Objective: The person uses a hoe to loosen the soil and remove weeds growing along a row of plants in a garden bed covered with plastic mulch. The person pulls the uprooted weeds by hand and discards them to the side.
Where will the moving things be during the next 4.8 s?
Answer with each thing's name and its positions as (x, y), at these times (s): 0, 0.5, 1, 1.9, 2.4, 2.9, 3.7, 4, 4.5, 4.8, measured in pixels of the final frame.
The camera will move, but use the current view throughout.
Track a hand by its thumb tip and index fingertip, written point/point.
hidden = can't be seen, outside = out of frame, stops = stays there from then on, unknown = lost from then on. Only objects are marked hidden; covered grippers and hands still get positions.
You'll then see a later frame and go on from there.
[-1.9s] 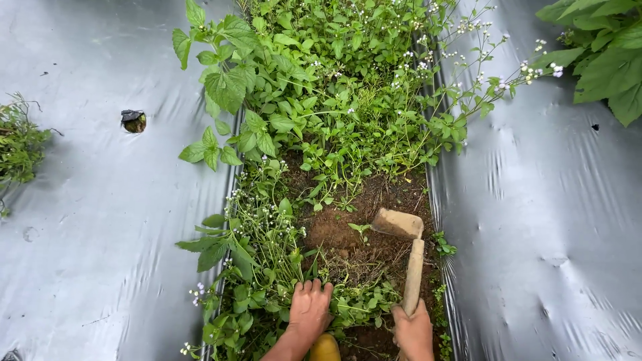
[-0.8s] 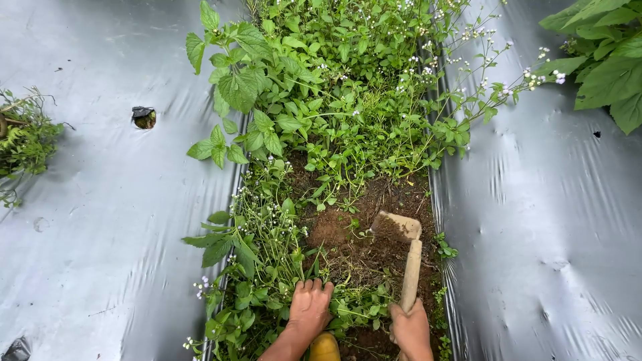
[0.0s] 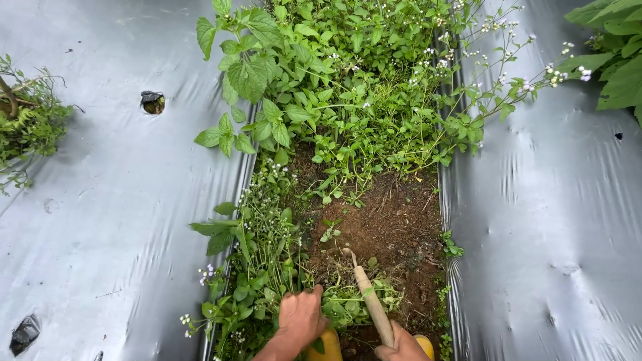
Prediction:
small hand hoe with wooden handle: (365, 286) (325, 257) (337, 194) (348, 224) (346, 175) (353, 165) (351, 174) (346, 177) (354, 237) (348, 166)
bunch of thin-stemmed green weeds: (351, 301) (321, 276) (326, 247) (346, 285) (346, 285) (361, 286) (349, 272) (306, 244) (326, 262) (326, 260)
left hand: (330, 323)/(316, 302) (327, 307)/(293, 292) (337, 276)/(303, 267) (312, 246)/(286, 205) (318, 280)/(313, 284) (356, 314)/(346, 253) (338, 301)/(318, 253) (316, 280)/(278, 262) (332, 293)/(291, 260) (333, 286)/(288, 261)
right hand: (375, 344)/(389, 322) (364, 303)/(361, 291) (358, 246)/(362, 222) (383, 268)/(377, 247) (360, 223)/(364, 214) (358, 217)/(364, 205) (363, 228)/(370, 208) (357, 231)/(364, 210) (381, 282)/(385, 254) (358, 219)/(364, 205)

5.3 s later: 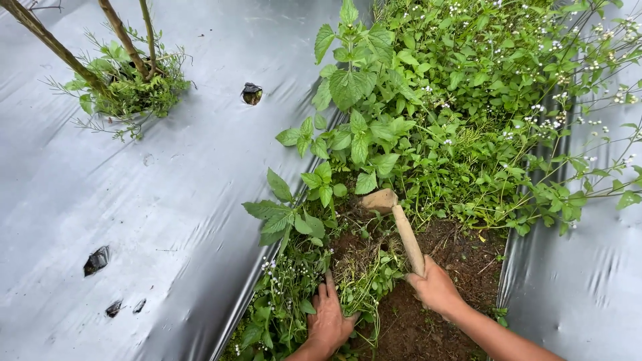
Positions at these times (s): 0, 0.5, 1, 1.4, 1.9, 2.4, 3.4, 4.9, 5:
small hand hoe with wooden handle: (403, 223) (397, 212) (398, 187) (396, 220) (384, 255) (384, 255) (386, 250) (454, 224) (455, 228)
bunch of thin-stemmed green weeds: (367, 281) (361, 267) (358, 266) (363, 265) (362, 274) (358, 284) (358, 294) (349, 299) (356, 306)
left hand: (360, 314)/(325, 269) (355, 303)/(323, 266) (358, 301)/(323, 268) (360, 304)/(326, 265) (363, 308)/(326, 260) (362, 252)/(354, 226) (329, 278)/(321, 281) (360, 275)/(364, 249) (369, 283)/(379, 258)
right hand: (408, 278)/(418, 258) (398, 255)/(402, 242) (391, 234)/(395, 228) (404, 272)/(407, 254) (404, 313)/(414, 282) (395, 311)/(407, 283) (394, 302)/(397, 283) (434, 272)/(443, 262) (436, 273)/(443, 264)

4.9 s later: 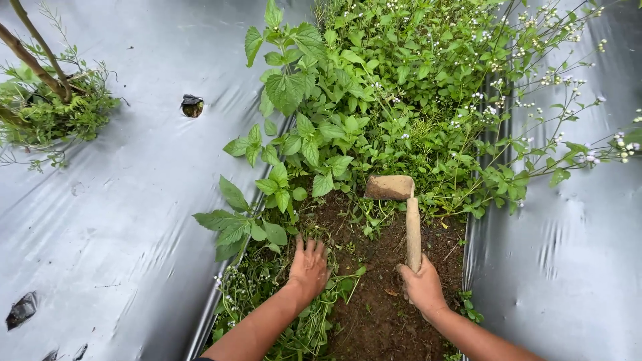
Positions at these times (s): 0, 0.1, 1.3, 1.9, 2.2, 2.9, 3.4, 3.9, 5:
small hand hoe with wooden handle: (413, 216) (415, 219) (403, 219) (391, 209) (391, 210) (389, 243) (414, 231) (413, 229) (385, 278)
left hand: (328, 279)/(330, 252) (337, 287)/(345, 259) (349, 287)/(354, 264) (334, 271)/(340, 257) (338, 273)/(341, 256) (342, 276)/(357, 241) (343, 274)/(355, 248) (343, 276)/(354, 251) (345, 278)/(373, 258)
right hand: (399, 266)/(407, 254) (401, 266)/(408, 256) (389, 261)/(397, 256) (386, 241)/(390, 239) (378, 259)/(380, 254) (381, 292)/(390, 281) (395, 274)/(400, 271) (395, 266)/(403, 262) (371, 329)/(381, 319)

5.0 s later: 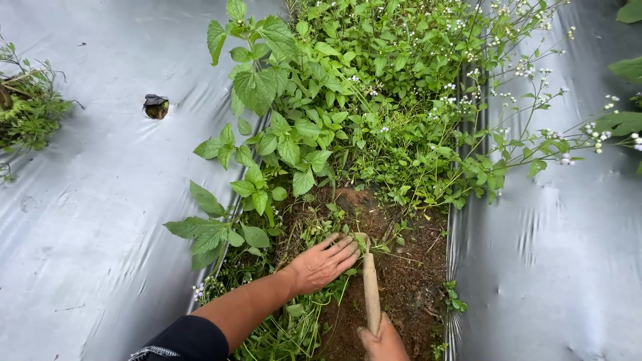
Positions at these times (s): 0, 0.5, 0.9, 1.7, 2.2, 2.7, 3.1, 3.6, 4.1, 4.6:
small hand hoe with wooden handle: (370, 275) (395, 237) (342, 270) (369, 204) (366, 207) (327, 253) (352, 215) (347, 227) stops
bunch of thin-stemmed green weeds: (299, 311) (299, 311) (299, 311) (299, 311) (299, 311) (299, 311) (295, 297) (306, 287) stops
weed with broad dark green leaves: (214, 227) (214, 227) (214, 227) (214, 227) (214, 227) (214, 227) (214, 227) (214, 227) (206, 208) (203, 218)
left hand: (330, 278)/(357, 256) (320, 274)/(327, 252) (305, 278)/(309, 252) (305, 279)/(310, 251) (301, 275)/(311, 251) (294, 269)/(305, 245) (293, 252)/(304, 227) (292, 224)/(291, 217) (255, 200)/(260, 194) (254, 222)/(263, 212)
right hand: (358, 327)/(368, 315) (374, 285)/(384, 276) (345, 318)/(351, 307) (354, 249)/(360, 243) (354, 253)/(360, 247) (330, 312)/(350, 283) (345, 270)/(354, 253) (347, 278)/(356, 262) stops

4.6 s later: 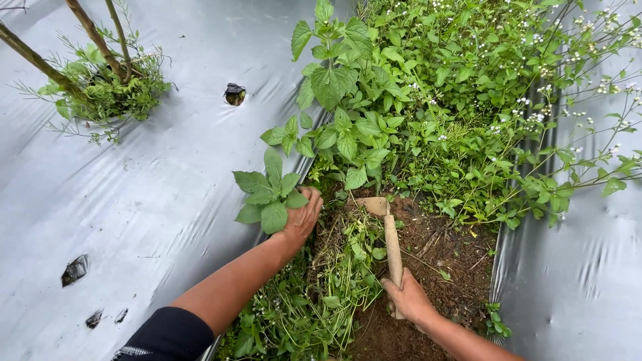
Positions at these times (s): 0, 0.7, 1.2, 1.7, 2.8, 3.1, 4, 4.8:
weed with broad dark green leaves: (271, 195) (267, 258) (297, 263) stops
left hand: (300, 212)/(309, 204) (315, 260)/(322, 243) (304, 230)/(314, 214) (297, 261)/(319, 238) (302, 241)/(312, 218) (313, 200)/(315, 184) (305, 229)/(306, 226) (293, 203)/(308, 190)

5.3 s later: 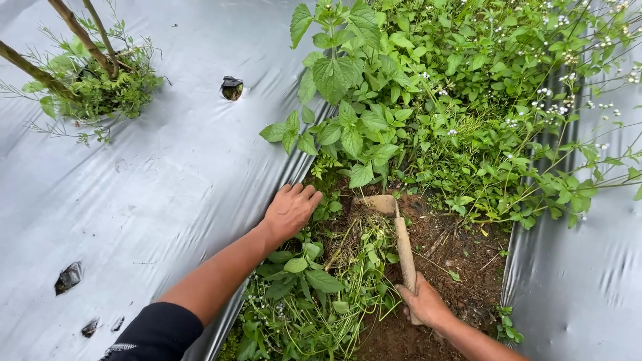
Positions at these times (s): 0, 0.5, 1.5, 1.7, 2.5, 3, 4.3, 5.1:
small hand hoe with wooden handle: (403, 237) (404, 237) (405, 239) (405, 239) (390, 243) (462, 253) (504, 282) (532, 253)
tall weed with small white flowers: (599, 165) (599, 165) (599, 165) (599, 165) (599, 165) (599, 165) (599, 165) (452, 146)
left hand: (306, 203)/(314, 196) (320, 208)/(311, 206) (317, 170)/(317, 172) (322, 202)/(322, 201) (393, 287)/(389, 283) (348, 268)/(374, 258) (468, 224)/(501, 227) (431, 227)/(445, 218)
right hand: (399, 288)/(412, 273) (400, 290)/(412, 274) (400, 291)/(413, 273) (401, 291)/(413, 274) (391, 293)/(394, 280) (441, 299)/(453, 291) (478, 324)/(498, 324) (493, 293)/(507, 307)

